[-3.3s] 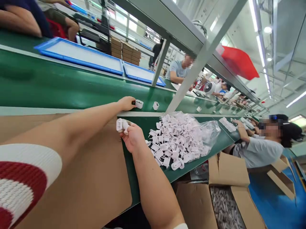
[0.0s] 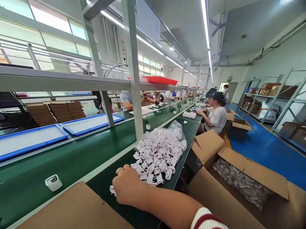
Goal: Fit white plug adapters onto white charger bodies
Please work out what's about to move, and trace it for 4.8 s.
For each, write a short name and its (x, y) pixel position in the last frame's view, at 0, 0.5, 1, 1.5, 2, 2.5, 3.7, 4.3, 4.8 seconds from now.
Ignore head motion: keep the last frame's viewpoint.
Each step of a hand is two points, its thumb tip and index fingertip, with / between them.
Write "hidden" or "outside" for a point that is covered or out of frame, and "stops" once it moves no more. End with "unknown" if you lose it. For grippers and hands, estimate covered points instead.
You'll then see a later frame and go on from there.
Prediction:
white charger body: (54, 183) (42, 186) (51, 215) outside outside outside outside hidden hidden
white two-pin plug adapter: (113, 190) (95, 207) (73, 227) (82, 196) (77, 213) outside outside hidden hidden
white two-pin plug adapter: hidden hidden hidden hidden hidden hidden hidden (101, 191) (84, 219)
right hand: (117, 195)/(119, 190) outside (82, 225)/(70, 222) (77, 198)/(80, 194) (91, 207)/(85, 206) (73, 224)/outside (75, 222)/(62, 214) (98, 202)/(98, 190) outside/(65, 220)

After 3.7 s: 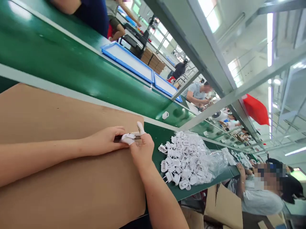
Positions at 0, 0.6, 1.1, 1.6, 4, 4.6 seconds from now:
white charger body: (126, 139) hidden hidden (106, 89) hidden hidden
white two-pin plug adapter: (130, 137) hidden hidden (106, 81) hidden hidden
white charger body: (165, 115) (165, 115) (165, 115) (146, 121) (125, 97) (68, 74)
white two-pin plug adapter: hidden (154, 143) (138, 147) (160, 136) (124, 92) (120, 87)
right hand: (132, 140)/(132, 129) (144, 143)/(147, 137) (130, 147)/(131, 134) (152, 130)/(151, 130) (120, 148)/(123, 136) (133, 138)/(132, 129)

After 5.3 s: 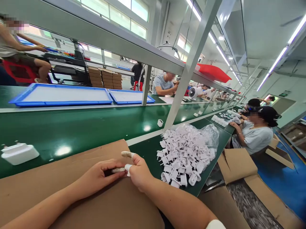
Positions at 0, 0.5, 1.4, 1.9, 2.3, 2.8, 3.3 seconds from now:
white charger body: (160, 123) (160, 123) (160, 123) (160, 123) (138, 133) (82, 219) (74, 218)
white two-pin plug adapter: hidden hidden (133, 158) (124, 179) (127, 168) (120, 175) (109, 187)
left hand: (124, 171)/(128, 171) (119, 166)/(123, 150) (114, 168)/(118, 163) (138, 134)/(132, 132) (136, 133)/(133, 131) (118, 194)/(116, 180) (114, 190)/(115, 192)
right hand: (121, 169)/(120, 154) (156, 152)/(159, 145) (133, 160)/(134, 152) (130, 180)/(122, 177) (133, 170)/(124, 164) (117, 174)/(120, 162) (125, 179)/(107, 182)

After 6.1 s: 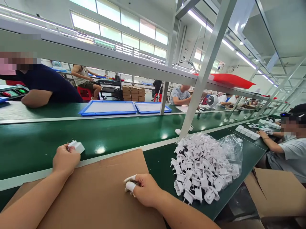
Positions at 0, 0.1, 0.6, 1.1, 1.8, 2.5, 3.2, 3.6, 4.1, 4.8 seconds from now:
white charger body: (78, 148) (76, 148) (55, 154) (55, 154) (55, 154) (55, 154) (55, 154) (55, 154) hidden hidden
white two-pin plug adapter: (73, 144) (71, 146) (55, 147) hidden hidden hidden hidden hidden hidden hidden
white charger body: (178, 131) (178, 131) (178, 131) (178, 131) (178, 131) (178, 131) (139, 152) (97, 200) (98, 197) (94, 200)
white two-pin plug adapter: hidden hidden hidden hidden (157, 163) (152, 167) (143, 174) (124, 184) (104, 192) (96, 199)
left hand: (77, 145)/(71, 144) (76, 146)/(64, 146) (123, 162)/(126, 153) (124, 163)/(127, 154) (126, 165)/(129, 154) (147, 138)/(145, 138) (143, 147)/(140, 138) (126, 187)/(125, 171) (129, 187)/(126, 190) (128, 189)/(125, 191)
right hand: (125, 187)/(119, 188) (127, 182)/(120, 188) (142, 163)/(142, 178) (171, 163)/(175, 156) (156, 164)/(157, 153) (153, 167)/(150, 160) (147, 171)/(138, 163) (137, 174)/(138, 166) (130, 181)/(123, 178) (131, 181)/(121, 182)

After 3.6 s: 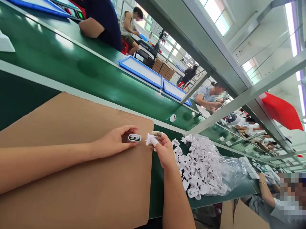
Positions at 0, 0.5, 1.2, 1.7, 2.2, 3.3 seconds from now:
white charger body: (135, 137) (125, 135) (121, 136) (128, 140) (127, 95) (101, 87)
white two-pin plug adapter: (150, 139) (130, 135) (124, 136) (132, 138) (127, 91) (102, 80)
white charger body: (173, 118) (173, 118) (173, 118) (173, 118) (173, 118) (136, 139)
white two-pin plug adapter: hidden hidden hidden hidden (170, 142) (153, 139)
left hand: (137, 143)/(137, 131) (139, 144)/(133, 145) (137, 145)/(132, 145) (139, 144)/(135, 143) (134, 96)/(125, 90) (137, 149)/(138, 140)
right hand: (150, 139)/(151, 133) (140, 141)/(136, 135) (141, 141)/(134, 137) (137, 139)/(141, 130) (168, 143)/(169, 138) (149, 138)/(152, 134)

